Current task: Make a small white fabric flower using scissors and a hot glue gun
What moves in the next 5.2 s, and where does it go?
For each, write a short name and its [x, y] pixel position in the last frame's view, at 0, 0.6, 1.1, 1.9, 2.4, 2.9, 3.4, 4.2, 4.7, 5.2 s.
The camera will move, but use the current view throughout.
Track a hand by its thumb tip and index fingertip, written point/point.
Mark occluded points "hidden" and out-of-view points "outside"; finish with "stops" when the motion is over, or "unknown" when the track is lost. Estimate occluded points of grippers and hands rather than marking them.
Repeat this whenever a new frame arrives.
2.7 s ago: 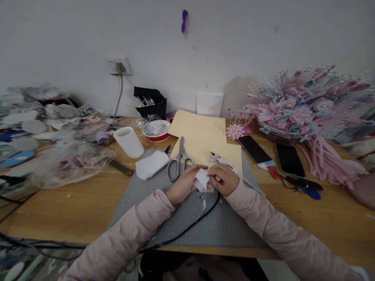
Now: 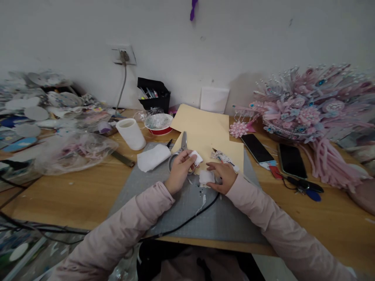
small white fabric piece: [196, 158] [207, 174] [210, 178] [214, 168] [207, 179] [207, 182] [208, 178] [208, 169] [207, 168] [205, 167]
white scalloped square pad: [206, 178] [208, 182] [208, 182] [211, 177] [208, 181] [208, 184] [208, 180] [209, 172] [207, 170] [205, 168]
small gold lattice piece: [192, 169] hidden hidden hidden hidden hidden hidden hidden [208, 166] [205, 163]
left hand: [197, 155]/[197, 157] [208, 171]/[210, 173] [209, 175]/[210, 175] [213, 195]/[216, 184] [213, 206]/[217, 195] [206, 182]/[200, 182] [208, 187]/[203, 175] [210, 170]/[213, 170] [209, 173]/[209, 172] [206, 171]/[203, 169]
right hand: [208, 183]/[205, 165] [219, 162]/[222, 153] [220, 160]/[225, 151] [213, 175]/[213, 162] [206, 186]/[204, 176] [206, 186]/[203, 180] [210, 182]/[207, 172] [212, 170]/[211, 164] [213, 168]/[211, 167] [211, 171]/[213, 168]

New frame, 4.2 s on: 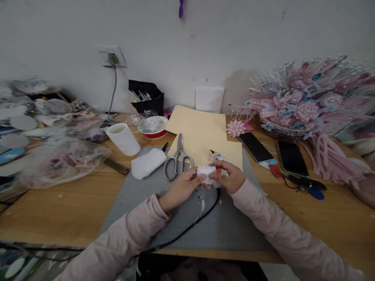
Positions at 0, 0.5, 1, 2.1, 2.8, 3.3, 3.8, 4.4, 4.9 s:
white scalloped square pad: [206, 176] [205, 174] [202, 173] [206, 175] [208, 178] [208, 180] [208, 180] [209, 186] [210, 188]
left hand: [207, 175]/[210, 173] [206, 178]/[207, 176] [203, 176]/[200, 174] [204, 180]/[204, 172] [206, 180]/[205, 174] [207, 183]/[209, 181] [204, 175]/[210, 194] [207, 175]/[202, 195] [209, 186]/[202, 206]
right hand: [209, 174]/[208, 167] [210, 172]/[208, 171] [208, 176]/[210, 172] [209, 178]/[209, 174] [208, 181]/[211, 175] [210, 179]/[215, 181] [210, 167]/[213, 182] [206, 171]/[215, 188] [212, 170]/[212, 190]

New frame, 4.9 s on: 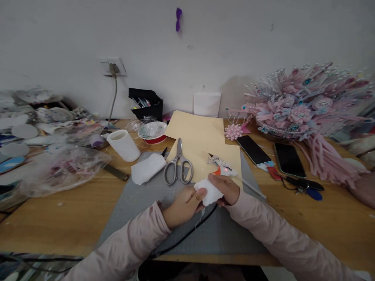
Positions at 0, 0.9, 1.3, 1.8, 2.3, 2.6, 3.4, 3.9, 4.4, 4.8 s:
small white fabric piece: hidden hidden hidden hidden [201, 176] [203, 180] [184, 161] [202, 178] [203, 181] [203, 190]
white scalloped square pad: [209, 191] [207, 185] [205, 184] [205, 189] [203, 179] [205, 183] [199, 194] [202, 198] stops
small gold lattice piece: hidden hidden hidden hidden hidden hidden [187, 173] [201, 174] stops
left hand: [207, 189]/[201, 209] [204, 186]/[199, 204] [206, 185]/[199, 199] [211, 193]/[205, 199] [208, 180]/[209, 189] [202, 175]/[211, 186] [184, 161]/[192, 164] [203, 181]/[208, 192] [195, 175]/[197, 187] [194, 170]/[194, 174]
right hand: [210, 174]/[211, 194] [213, 169]/[208, 176] [209, 176]/[210, 177] [208, 179]/[208, 183] [208, 177]/[206, 172] [209, 176]/[208, 177] [199, 195]/[201, 194] [208, 179]/[203, 173] [207, 182]/[206, 179] [207, 189]/[209, 190]

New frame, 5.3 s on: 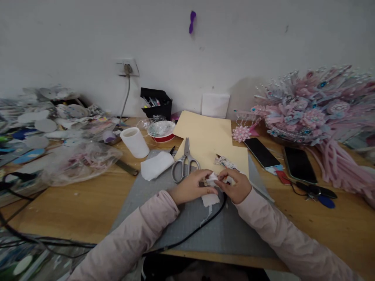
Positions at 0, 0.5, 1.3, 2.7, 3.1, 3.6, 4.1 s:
small white fabric piece: [212, 180] [199, 166] [191, 165] [191, 161] [191, 161] [192, 163] [198, 170]
white hot glue gun with orange trigger: [227, 165] [228, 168] [228, 155] [233, 187] stops
left hand: [217, 187]/[215, 181] [197, 165]/[198, 170] [190, 162]/[194, 168] [191, 158]/[194, 167] [192, 158]/[194, 167] [193, 158]/[196, 167] [198, 166]/[201, 174]
right hand: [216, 180]/[219, 182] [221, 179]/[227, 175] [224, 172]/[232, 170] [226, 197]/[226, 198] [226, 197]/[227, 202] [225, 197]/[228, 202] [226, 197]/[230, 204]

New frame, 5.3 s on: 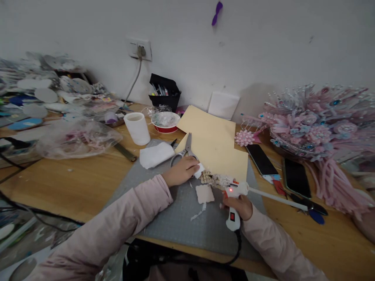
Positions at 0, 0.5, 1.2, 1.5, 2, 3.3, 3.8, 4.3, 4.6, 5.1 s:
white hot glue gun with orange trigger: [233, 189] [235, 187] [244, 187] [243, 186] [241, 187] [236, 186] [234, 181] [237, 174] [234, 173] [229, 173]
right hand: [223, 200]/[224, 202] [225, 198]/[219, 195] [232, 200]/[227, 190] [232, 200]/[228, 191] [230, 200]/[226, 191] [225, 196]/[222, 191] [222, 186]/[224, 191] [234, 173]/[230, 176] [235, 172]/[228, 181] [228, 177]/[229, 197]

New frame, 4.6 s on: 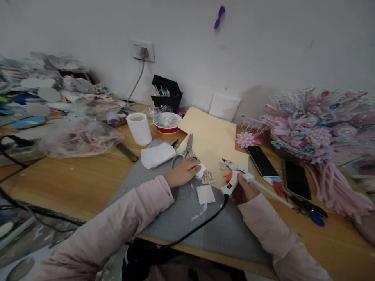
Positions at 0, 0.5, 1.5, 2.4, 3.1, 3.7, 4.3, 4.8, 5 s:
small white fabric piece: [201, 171] [205, 168] [218, 191] [219, 186] [218, 189] [220, 189] [213, 161] [210, 170] [211, 171]
left hand: [201, 166]/[201, 171] [204, 168]/[200, 173] [219, 185]/[212, 194] [215, 181]/[213, 193] [217, 184]/[218, 183] [221, 193]/[219, 191] [213, 163]/[212, 163] [211, 167]/[208, 168] [212, 168]/[209, 167]
right hand: [236, 173]/[228, 182] [229, 178]/[230, 197] [224, 191]/[222, 190] [221, 191]/[221, 190] [221, 194]/[219, 193] [223, 194]/[220, 194] [215, 164]/[215, 162] [212, 175]/[211, 168] [212, 174]/[211, 169]

